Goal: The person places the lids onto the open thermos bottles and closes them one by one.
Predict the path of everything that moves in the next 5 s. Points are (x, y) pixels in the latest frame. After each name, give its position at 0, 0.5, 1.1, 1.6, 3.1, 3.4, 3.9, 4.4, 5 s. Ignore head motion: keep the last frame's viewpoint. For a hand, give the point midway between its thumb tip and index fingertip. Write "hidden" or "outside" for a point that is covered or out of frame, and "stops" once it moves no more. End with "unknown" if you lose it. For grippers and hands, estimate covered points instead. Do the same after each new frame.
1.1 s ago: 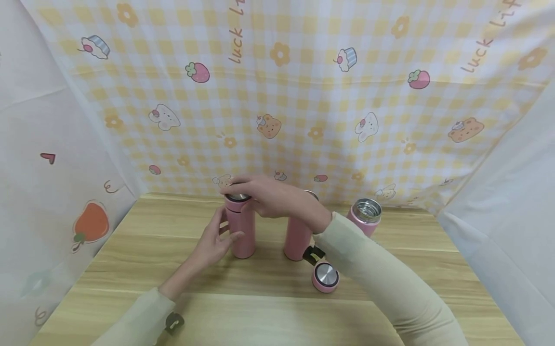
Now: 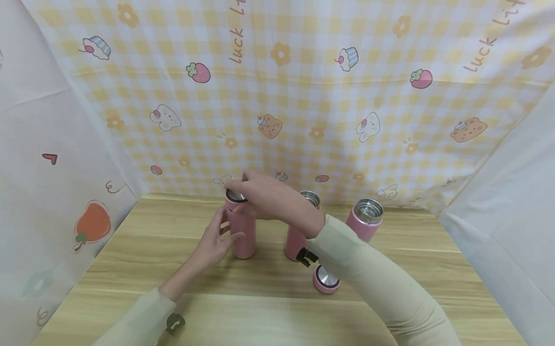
right hand: (226, 206) (224, 193) (235, 198) (234, 198) (226, 206) (225, 201) (238, 196) (234, 198) (228, 204)

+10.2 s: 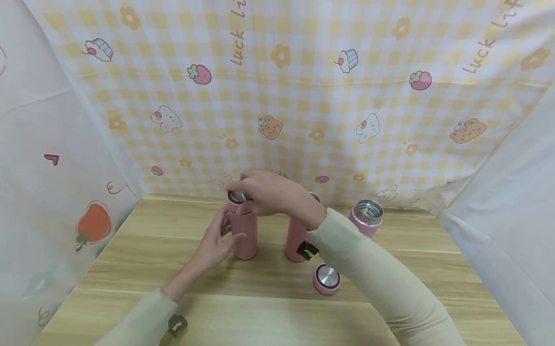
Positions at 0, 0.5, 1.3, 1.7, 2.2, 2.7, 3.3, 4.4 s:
left hand: (238, 221) (238, 222) (237, 221) (238, 220) (238, 220) (239, 220) (237, 219) (242, 264)
right hand: (230, 209) (231, 209) (231, 201) (235, 200) (233, 201) (234, 200) (232, 200) (314, 202)

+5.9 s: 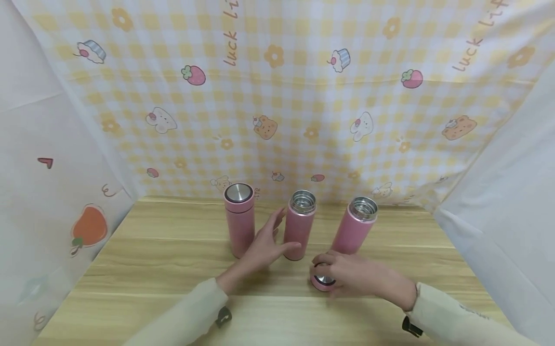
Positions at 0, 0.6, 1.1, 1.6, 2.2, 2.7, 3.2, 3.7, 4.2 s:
pink thermos lid with steel top: (323, 276) (323, 275) (323, 276) (327, 269) (330, 231) (317, 200) (307, 194) (302, 198) (301, 198)
right hand: (318, 290) (319, 289) (317, 288) (318, 278) (320, 238) (304, 204) (296, 196) (292, 204) (297, 207)

